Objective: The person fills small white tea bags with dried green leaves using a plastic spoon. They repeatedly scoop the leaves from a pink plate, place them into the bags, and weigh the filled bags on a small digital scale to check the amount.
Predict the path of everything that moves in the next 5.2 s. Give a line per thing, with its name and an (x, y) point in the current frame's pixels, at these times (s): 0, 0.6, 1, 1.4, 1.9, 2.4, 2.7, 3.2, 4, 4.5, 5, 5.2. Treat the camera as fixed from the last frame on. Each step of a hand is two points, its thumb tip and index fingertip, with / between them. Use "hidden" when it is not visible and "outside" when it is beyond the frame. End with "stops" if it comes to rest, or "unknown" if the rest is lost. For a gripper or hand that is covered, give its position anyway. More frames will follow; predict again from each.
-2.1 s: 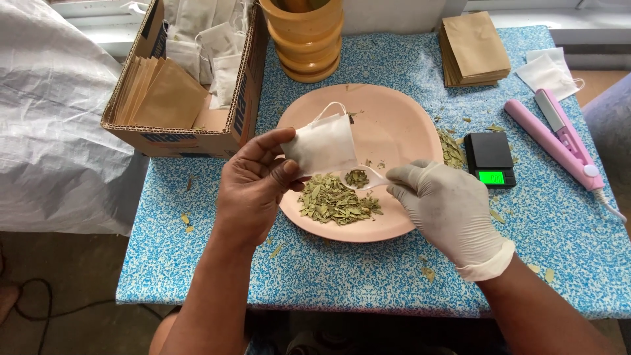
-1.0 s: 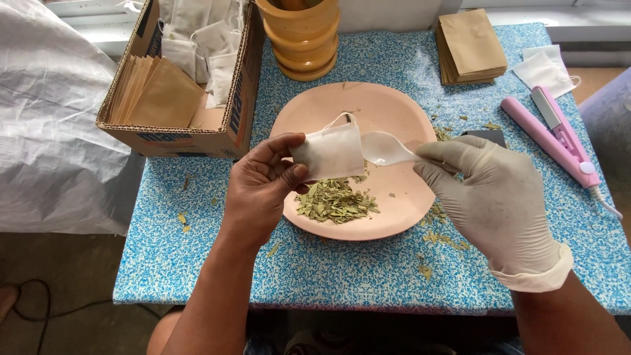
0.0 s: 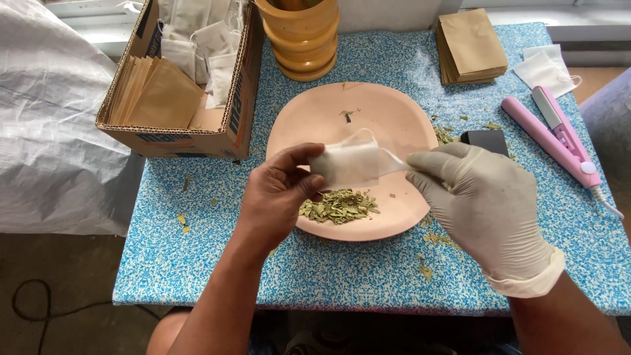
white tea bag with string: (346, 166) (355, 179) (356, 172) (353, 174) (353, 177) (353, 175) (348, 166) (349, 169) (358, 175) (349, 166) (337, 168) (332, 175)
white plastic spoon: (403, 167) (388, 181) (390, 176) (387, 179) (384, 182) (385, 180) (386, 176) (386, 178) (391, 180) (393, 171) (395, 172) (388, 177)
left hand: (323, 185)/(323, 150) (331, 187)/(340, 155) (331, 184)/(334, 156) (328, 182)/(332, 153) (327, 180)/(332, 155) (325, 180)/(330, 154) (320, 178)/(324, 149) (322, 178)/(325, 151) (333, 185)/(339, 156) (321, 177)/(325, 150) (321, 176)/(324, 150) (330, 183)/(328, 157)
right hand: (408, 175)/(410, 159) (389, 190)/(389, 174) (396, 183)/(392, 171) (389, 188)/(389, 177) (385, 190)/(385, 181) (381, 191)/(379, 177) (391, 186)/(391, 171) (391, 187)/(390, 172) (390, 188)/(391, 177) (399, 181)/(398, 169) (399, 182)/(399, 167) (391, 187)/(390, 175)

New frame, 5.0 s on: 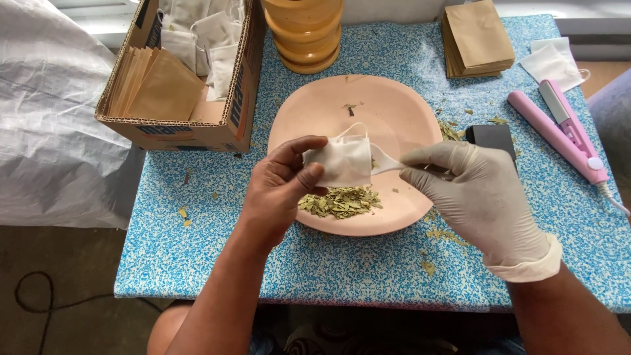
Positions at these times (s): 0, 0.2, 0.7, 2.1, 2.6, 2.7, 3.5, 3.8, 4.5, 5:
white tea bag with string: (339, 162) (335, 169) (311, 152) (355, 172) (367, 174) (366, 176) (366, 189) (370, 207) (379, 211) (378, 207)
white plastic spoon: (398, 166) (391, 171) (403, 161) hidden hidden hidden hidden (367, 175) stops
left hand: (323, 170)/(326, 143) (333, 177)/(330, 150) (306, 158)/(296, 133) (345, 177)/(339, 157) (346, 180)/(341, 159) (345, 180)/(342, 162) (363, 191)/(354, 180) (370, 199)/(362, 193) (381, 210)/(368, 209) (380, 214)/(365, 163)
right hand: (402, 176)/(402, 161) (394, 182)/(393, 169) (405, 173)/(407, 155) (366, 181)/(364, 170) (386, 181)/(383, 169) (386, 180)/(381, 167) (368, 190)/(361, 175) (379, 185)/(379, 154) (380, 182)/(382, 155) (388, 180)/(391, 153)

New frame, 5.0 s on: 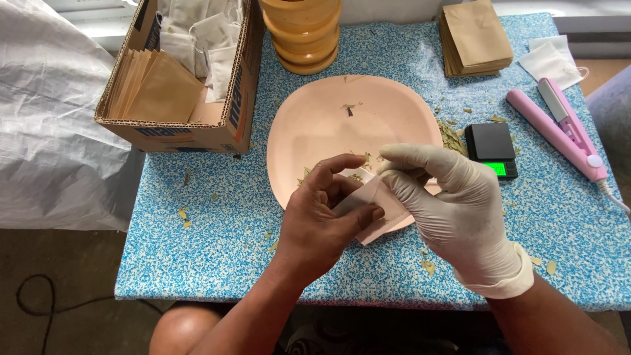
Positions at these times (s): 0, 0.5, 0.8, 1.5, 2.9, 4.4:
white tea bag with string: (377, 207) (379, 210) (367, 199) (364, 191) (325, 166) (320, 166)
left hand: (379, 213)/(363, 163) (375, 204)/(375, 192) (363, 191)/(366, 181) (355, 188)/(359, 178) (320, 167)/(320, 151) (316, 168)/(314, 150)
right hand: (386, 179)/(388, 152) (382, 183)/(384, 155) (383, 177)/(386, 149) (397, 173)/(394, 137) (512, 138)/(487, 125) (534, 151)/(508, 133)

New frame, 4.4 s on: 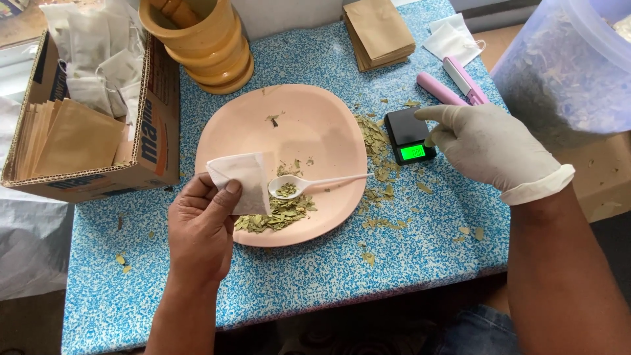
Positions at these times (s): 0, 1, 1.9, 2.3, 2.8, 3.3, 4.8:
white tea bag with string: (242, 183) (265, 182) (283, 172) (357, 103) (415, 105) (413, 114) (412, 117)
left hand: (236, 187)/(233, 169) (256, 186)/(258, 177) (288, 192)/(277, 177) (245, 189)/(252, 173) (247, 192)/(253, 180) stops
right hand: (436, 129)/(416, 116) (312, 181)/(307, 147) (308, 180)/(309, 142) (379, 115)/(382, 81) (428, 111)/(432, 88) (427, 122)/(428, 101) (442, 96)/(438, 92)

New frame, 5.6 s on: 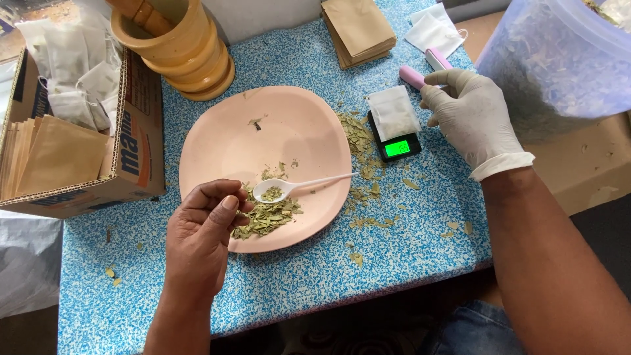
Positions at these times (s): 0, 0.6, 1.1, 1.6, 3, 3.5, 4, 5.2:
white tea bag with string: (393, 112) (393, 112) (391, 113) (392, 100) (235, 180) stops
left hand: (232, 199)/(240, 186) (235, 200)/(243, 186) (234, 200)/(242, 188) (233, 199)/(240, 186) (252, 205)/(242, 186) stops
right hand: (422, 86)/(419, 84) (422, 88)/(418, 86) (406, 110)/(406, 101) (407, 100)/(406, 76) (406, 116)/(379, 98) (422, 120)/(379, 100) (403, 117)/(379, 101) (420, 134)/(401, 100)

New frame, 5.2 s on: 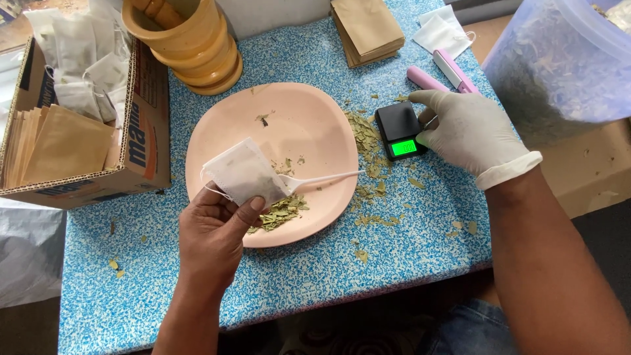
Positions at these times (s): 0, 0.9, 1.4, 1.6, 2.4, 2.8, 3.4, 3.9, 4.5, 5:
white tea bag with string: (245, 175) (255, 179) (269, 176) (287, 157) (400, 110) stops
left hand: (262, 202)/(251, 180) (273, 207)/(264, 183) (280, 210)/(271, 188) (276, 211)/(263, 176) (274, 209)/(270, 182) stops
right hand: (427, 134)/(408, 100) (288, 187)/(283, 158) (296, 188)/(288, 160) (311, 169)/(298, 133) (415, 118)/(410, 90) (420, 115)/(420, 87) (429, 95)/(431, 83) (429, 96)/(430, 84) (429, 96)/(430, 84) (413, 108)/(418, 97)

